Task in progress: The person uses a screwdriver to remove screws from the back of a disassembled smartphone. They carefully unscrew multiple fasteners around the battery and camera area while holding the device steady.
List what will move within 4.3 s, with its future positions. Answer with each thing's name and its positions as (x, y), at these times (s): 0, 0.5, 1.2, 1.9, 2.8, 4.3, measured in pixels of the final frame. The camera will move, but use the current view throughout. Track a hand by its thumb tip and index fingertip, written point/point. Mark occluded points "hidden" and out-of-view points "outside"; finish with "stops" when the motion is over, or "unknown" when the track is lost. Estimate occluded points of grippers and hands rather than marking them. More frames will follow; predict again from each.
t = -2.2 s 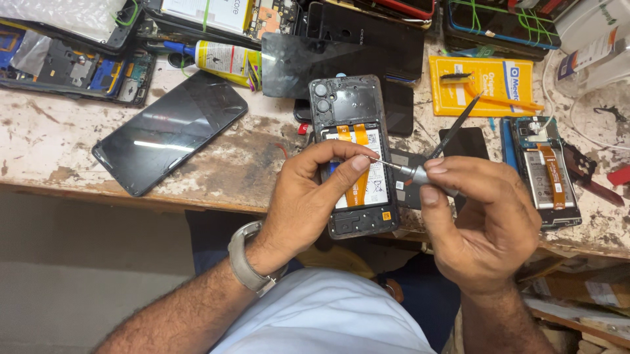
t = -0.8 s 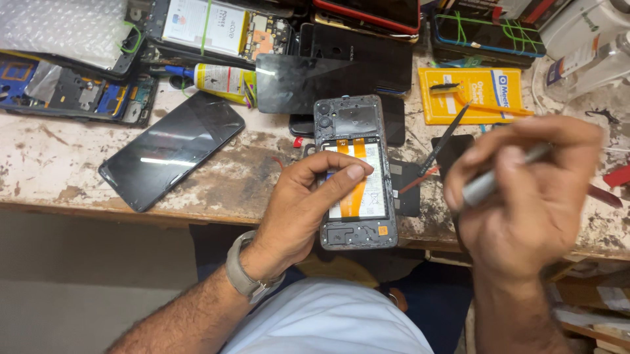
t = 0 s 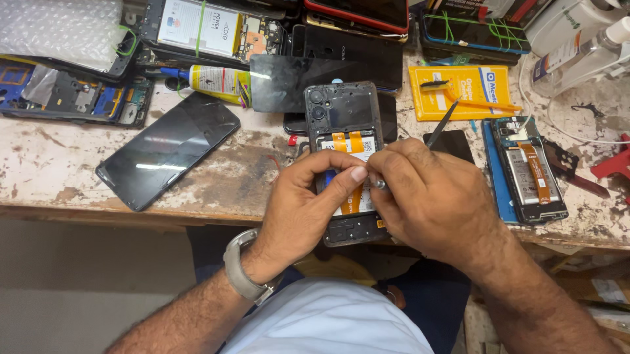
black smartphone with exposed battery and orange ribbon cables: (348, 162) (352, 170) (349, 176) (350, 172) (350, 173) (346, 181)
silver precision screwdriver: (380, 182) (413, 177) (535, 140) (448, 193) (438, 201) (402, 189)
left hand: (359, 175)/(362, 171) (359, 179)/(366, 177) (359, 182)/(363, 182) (357, 181)/(366, 178) (357, 180)/(363, 176) (348, 201)/(365, 181)
right hand: (376, 179)/(378, 162) (407, 165)/(411, 163) (576, 116)/(570, 111) (432, 199)/(485, 177) (423, 209)/(466, 188) (399, 208)/(393, 176)

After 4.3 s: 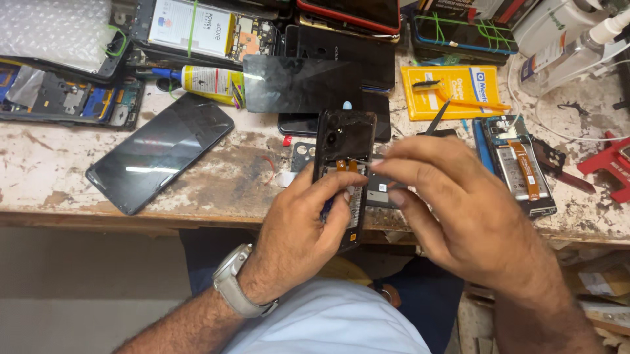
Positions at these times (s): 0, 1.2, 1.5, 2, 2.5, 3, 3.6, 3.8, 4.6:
black smartphone with exposed battery and orange ribbon cables: (343, 178) (335, 164) (333, 159) (307, 160) (321, 162) (348, 169) (345, 170) (343, 177) (343, 193)
silver precision screwdriver: (396, 183) (392, 154) (391, 141) (419, 162) (413, 179) (419, 175) (406, 183) (422, 160) (378, 168)
left hand: (345, 197)/(361, 177) (339, 184)/(355, 164) (336, 180)/(353, 161) (311, 168)/(323, 148) (334, 168)/(341, 157) (361, 176)/(369, 165) (357, 174)/(361, 168) (352, 175)/(362, 151) (345, 200)/(362, 173)
right hand: (393, 201)/(387, 172) (393, 175)/(388, 151) (385, 145)/(386, 119) (416, 164)/(422, 150) (409, 186)/(414, 178) (426, 178)/(433, 167) (407, 190)/(420, 180) (418, 167)/(434, 154) (377, 176)/(386, 161)

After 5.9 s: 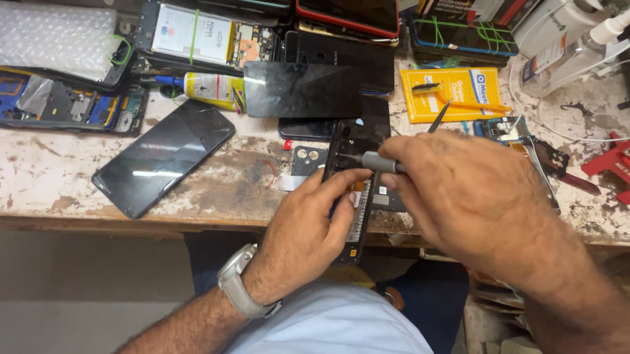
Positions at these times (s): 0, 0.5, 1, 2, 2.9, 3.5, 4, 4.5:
black smartphone with exposed battery and orange ribbon cables: (348, 191) (345, 188) (334, 162) (293, 157) (325, 167) (325, 167) (327, 174) (327, 183)
silver precision screwdriver: (382, 162) (382, 145) (370, 124) (389, 159) (396, 178) (390, 177) (390, 181) (408, 136)
left hand: (348, 197)/(364, 172) (346, 191)/(360, 164) (336, 169)/(350, 141) (296, 161)/(304, 137) (334, 165)/(340, 163) (336, 169)/(338, 164) (338, 175)/(344, 169) (329, 186)/(344, 161)
right hand: (388, 186)/(397, 157) (369, 154)/(392, 131) (358, 125)/(368, 103) (382, 164)/(386, 149) (391, 186)/(403, 168) (383, 183)/(397, 166) (384, 188)/(393, 172) (402, 141)/(406, 124)

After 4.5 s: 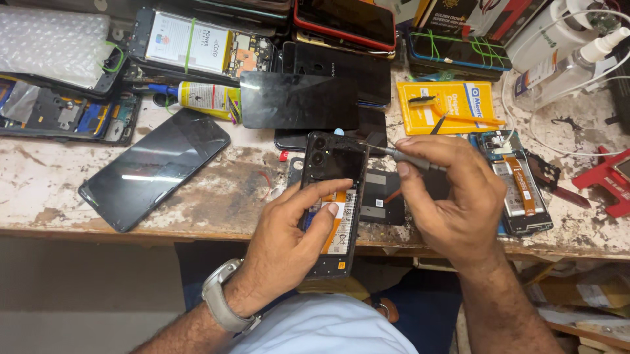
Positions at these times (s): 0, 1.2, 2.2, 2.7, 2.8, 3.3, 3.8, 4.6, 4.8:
black smartphone with exposed battery and orange ribbon cables: (329, 204) (322, 210) (319, 214) (320, 213) (320, 214) (276, 192) (305, 186) (328, 189) (334, 192)
silver precision screwdriver: (411, 159) (387, 146) (379, 151) (374, 145) (375, 147) (394, 190) (382, 191) (405, 196) (401, 207)
left hand: (332, 206)/(346, 181) (326, 212)/(340, 192) (322, 217)/(337, 197) (322, 216)/(335, 194) (323, 217)/(337, 197) (276, 193)/(285, 176) (298, 179)/(309, 162) (339, 188)/(343, 179) (347, 193)/(351, 185)
right hand: (406, 163)/(411, 148) (390, 161)/(420, 150) (377, 165)/(379, 134) (371, 158)/(388, 140) (367, 151)/(387, 138) (381, 191)/(388, 179) (371, 191)/(376, 179) (401, 206)/(418, 195) (396, 215)/(414, 209)

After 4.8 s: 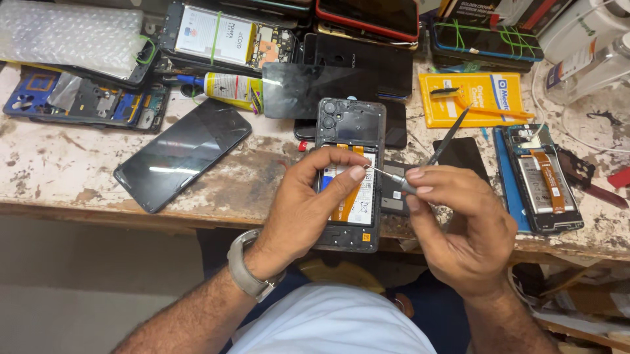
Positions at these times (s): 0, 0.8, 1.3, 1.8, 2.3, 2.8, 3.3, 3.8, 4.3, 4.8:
black smartphone with exposed battery and orange ribbon cables: (348, 174) (342, 186) (349, 208) (350, 214) (348, 208) (341, 201) (338, 194) (323, 190) (312, 176) (333, 180)
silver precision screwdriver: (413, 188) (425, 180) (411, 165) (414, 166) (414, 161) (400, 145) (396, 134) (378, 130) (405, 161) (420, 181)
left hand: (359, 174)/(364, 168) (347, 183)/(357, 162) (349, 217)/(368, 188) (349, 224)/(370, 200) (347, 218)/(365, 196) (342, 208)/(359, 187) (336, 205)/(352, 182) (324, 198)/(340, 174) (311, 174)/(323, 157) (342, 178)/(347, 172)
right hand: (408, 196)/(426, 189) (423, 193)/(441, 179) (407, 178)/(421, 165) (406, 178)/(421, 146) (419, 183)/(430, 155) (411, 155)/(432, 146) (399, 153)/(408, 128) (369, 139)/(376, 117) (396, 165)/(404, 154) (413, 184)/(425, 169)

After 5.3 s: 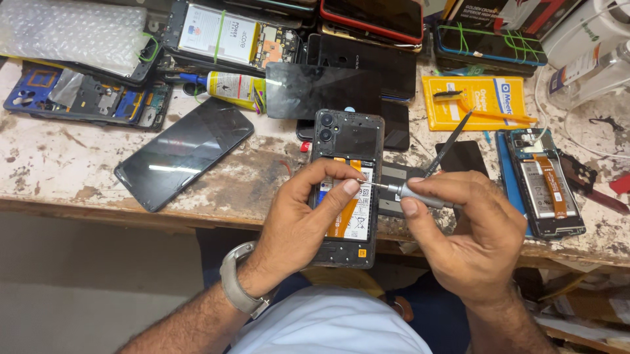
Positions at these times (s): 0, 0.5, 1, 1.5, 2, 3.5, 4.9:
black smartphone with exposed battery and orange ribbon cables: (343, 188) (343, 188) (341, 192) (342, 201) (342, 205) (334, 202) (306, 178)
silver precision screwdriver: (418, 195) (413, 197) (424, 185) (417, 160) (409, 159) (398, 149) (410, 169)
left hand: (353, 185)/(359, 183) (352, 187)/(355, 186) (352, 192)/(360, 177) (345, 209)/(364, 177) (342, 216)/(359, 190) (333, 212)/(350, 187) (316, 184)/(319, 169)
right hand: (406, 202)/(421, 185) (405, 204)/(416, 192) (415, 194)/(426, 182) (407, 167)/(414, 150) (418, 178)/(436, 160) (404, 164)/(419, 146) (401, 168)/(403, 154)

